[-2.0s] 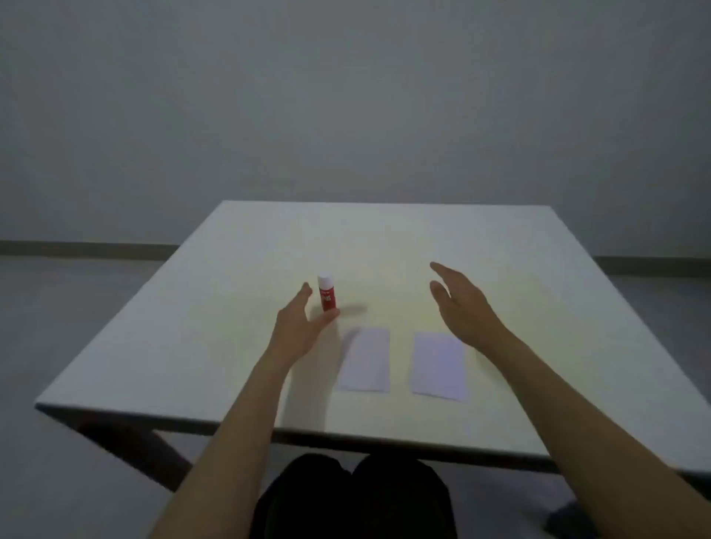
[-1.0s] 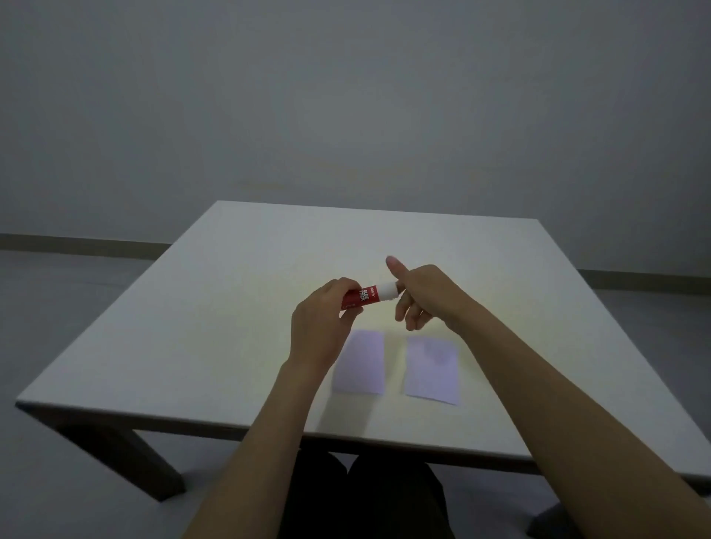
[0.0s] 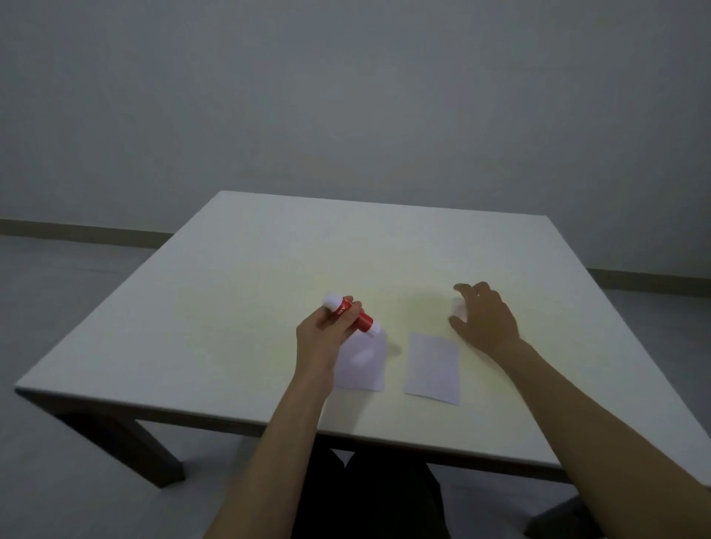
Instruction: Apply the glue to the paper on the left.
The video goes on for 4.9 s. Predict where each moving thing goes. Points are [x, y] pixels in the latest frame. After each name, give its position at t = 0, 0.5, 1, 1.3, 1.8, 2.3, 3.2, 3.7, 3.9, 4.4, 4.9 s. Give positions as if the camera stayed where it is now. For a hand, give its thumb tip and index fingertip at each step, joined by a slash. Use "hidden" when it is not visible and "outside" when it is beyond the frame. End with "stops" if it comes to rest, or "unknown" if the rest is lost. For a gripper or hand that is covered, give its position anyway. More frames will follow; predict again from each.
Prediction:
red glue stick: [354, 316] [374, 309] [380, 303] [368, 309] [375, 306] [376, 328] [375, 354] [390, 367] [410, 340] [407, 327] [396, 331]
left hand: [358, 307]/[356, 303] [379, 300]/[374, 294] [382, 299]/[381, 286] [367, 304]/[370, 294] [359, 325]/[352, 291] [346, 377]/[350, 323] [345, 379]/[349, 321] [347, 379]/[350, 321] [347, 379]/[349, 322] [347, 379]/[348, 322] [348, 366]/[349, 320]
right hand: [455, 317]/[458, 293] [395, 305]/[396, 332] [397, 307]/[406, 329] [384, 297]/[373, 323] [397, 301]/[381, 302] [379, 320]/[378, 313] [379, 348]/[372, 342] [393, 360]/[387, 355] [414, 334]/[410, 329] [416, 325]/[409, 316] [401, 340]/[384, 341]

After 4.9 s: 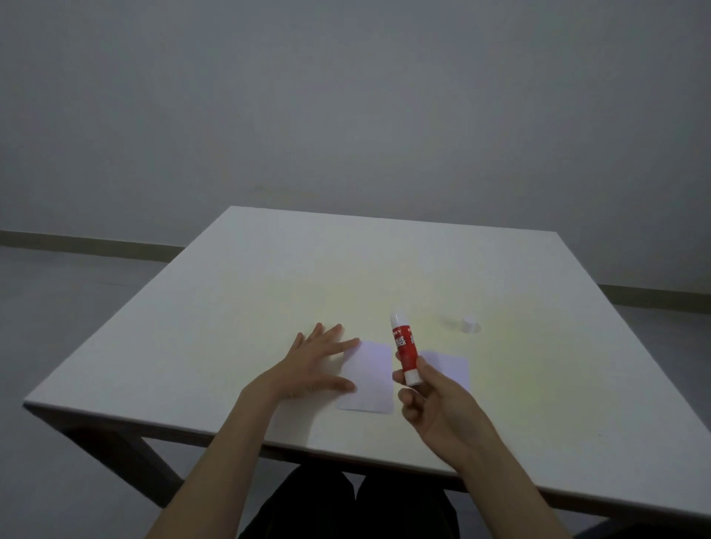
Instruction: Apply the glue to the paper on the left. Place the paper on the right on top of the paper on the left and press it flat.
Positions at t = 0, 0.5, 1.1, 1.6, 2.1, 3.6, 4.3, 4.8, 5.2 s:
red glue stick: [405, 349] [399, 349] [339, 299] [320, 293] [323, 304] stops
pale lilac paper sheet: [367, 377] [367, 377] [367, 377] [367, 377] [367, 377] [428, 335] [448, 376] [446, 383] [445, 384]
left hand: [356, 384]/[357, 336] [354, 370]/[355, 330] [342, 295]/[341, 303] [318, 296]/[325, 311] [322, 301]/[326, 319] [400, 349]/[404, 351] [427, 383]/[420, 386] [428, 388]/[417, 392] [427, 384]/[408, 363]
right hand: [411, 358]/[394, 359] [404, 358]/[386, 357] [376, 367]/[388, 335] [379, 399]/[376, 377] [356, 405]/[354, 390] [458, 376]/[451, 379] [471, 389]/[475, 400] [472, 397]/[477, 408] [475, 395]/[487, 389]

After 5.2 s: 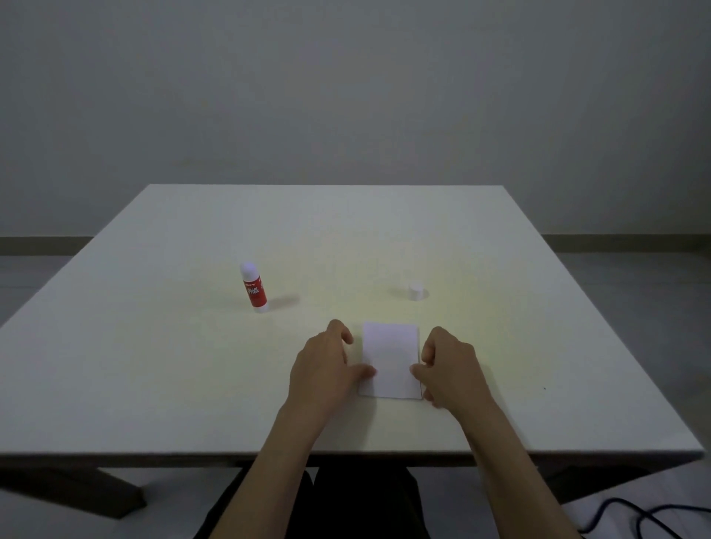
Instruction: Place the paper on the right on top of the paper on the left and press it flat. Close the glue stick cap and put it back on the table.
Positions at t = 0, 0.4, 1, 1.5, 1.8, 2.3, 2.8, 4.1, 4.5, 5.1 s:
red glue stick: [254, 288] [254, 288] [254, 288] [254, 288] [254, 288] [254, 288] [254, 288] [254, 288] [254, 288] [326, 279]
pale lilac paper sheet: [390, 360] [392, 363] [336, 376] stops
left hand: [374, 361]/[352, 342] [386, 382]/[383, 326] [343, 397]/[335, 324] [344, 396]/[333, 323] [343, 396]/[333, 323] [343, 394]/[334, 324] [341, 396]/[335, 324] [336, 369]/[324, 314] [262, 293]/[228, 275] [333, 265]/[345, 257]
right hand: [424, 365]/[434, 359] [414, 362]/[424, 352] [332, 378]/[348, 325] [337, 397]/[352, 333] [330, 429]/[349, 348] [329, 419]/[335, 349] [327, 431]/[316, 367] [337, 419]/[341, 353] [340, 402]/[348, 338] [339, 278]/[297, 323]

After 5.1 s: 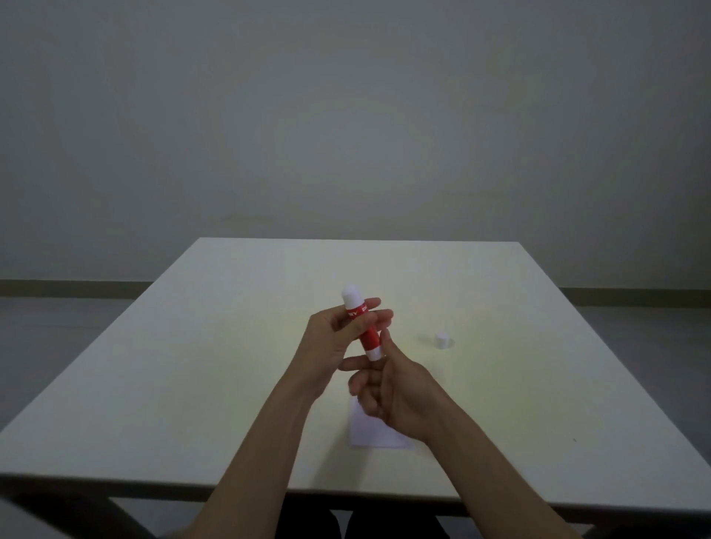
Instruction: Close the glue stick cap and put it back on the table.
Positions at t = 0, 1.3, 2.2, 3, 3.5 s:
red glue stick: [363, 325] [363, 341] [358, 350] [315, 330] [315, 340]
white glue stick cap: [442, 340] hidden [373, 337] [316, 314] [316, 325]
left hand: [373, 313]/[383, 305] [379, 325]/[375, 326] [379, 350]/[373, 333] [334, 327]/[317, 344] [330, 339]/[319, 352]
right hand: [378, 324]/[340, 364] [383, 361]/[413, 315] [366, 333]/[378, 338] [382, 349]/[388, 364] [388, 363]/[387, 374]

